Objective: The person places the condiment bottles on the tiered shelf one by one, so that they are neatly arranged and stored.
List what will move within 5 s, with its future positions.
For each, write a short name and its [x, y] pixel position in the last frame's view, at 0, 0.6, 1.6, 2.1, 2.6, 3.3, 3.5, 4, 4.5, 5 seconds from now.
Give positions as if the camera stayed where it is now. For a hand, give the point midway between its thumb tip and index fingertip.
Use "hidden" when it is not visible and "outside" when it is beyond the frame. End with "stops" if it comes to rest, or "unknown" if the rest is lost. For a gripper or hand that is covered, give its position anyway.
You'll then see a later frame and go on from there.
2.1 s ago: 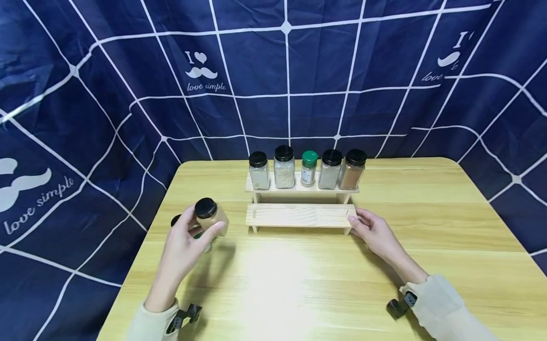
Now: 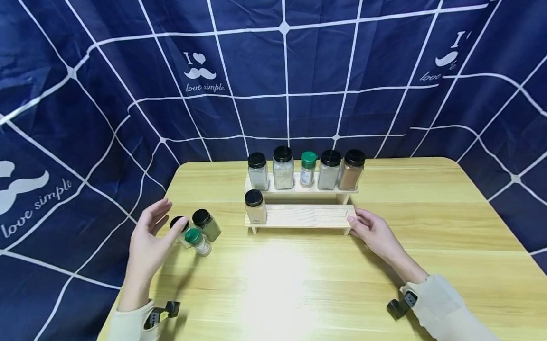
black-capped jar of pale powder: [181, 230] [181, 230] [168, 218] [198, 212] [256, 218] [297, 209] [295, 208] stops
left hand: [182, 211] [187, 229] [175, 217] [207, 213] [268, 218] [308, 209] [305, 206] [301, 200] [298, 201] [225, 220]

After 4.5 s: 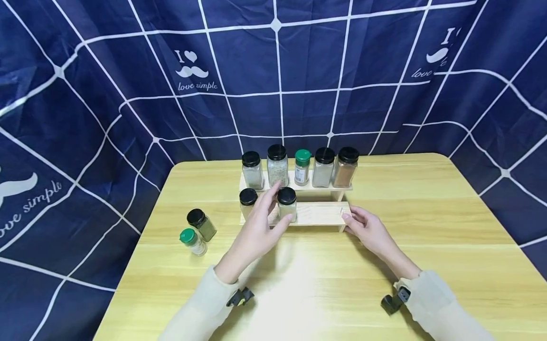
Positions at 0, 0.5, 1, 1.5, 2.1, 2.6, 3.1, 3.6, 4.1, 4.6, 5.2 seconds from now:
small green-capped spice bottle: [193, 242] [193, 242] [192, 241] [193, 241] [247, 241] [308, 229] [323, 211] [323, 204] stops
left hand: [292, 199] [220, 219] [197, 237] [203, 240] [260, 243] [320, 231] [335, 211] [331, 197] [337, 199] [269, 202] [207, 217]

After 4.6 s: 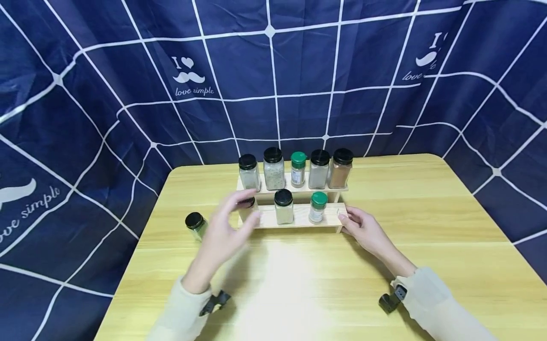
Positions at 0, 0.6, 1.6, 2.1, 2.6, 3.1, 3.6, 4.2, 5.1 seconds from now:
black-capped jar of green herbs: [197, 225] [200, 227] [214, 230] [287, 240] [349, 223] [346, 214] [343, 207] stops
left hand: [265, 204] [205, 220] [225, 234] [298, 245] [357, 227] [356, 213] [352, 204] [357, 201] [214, 221]

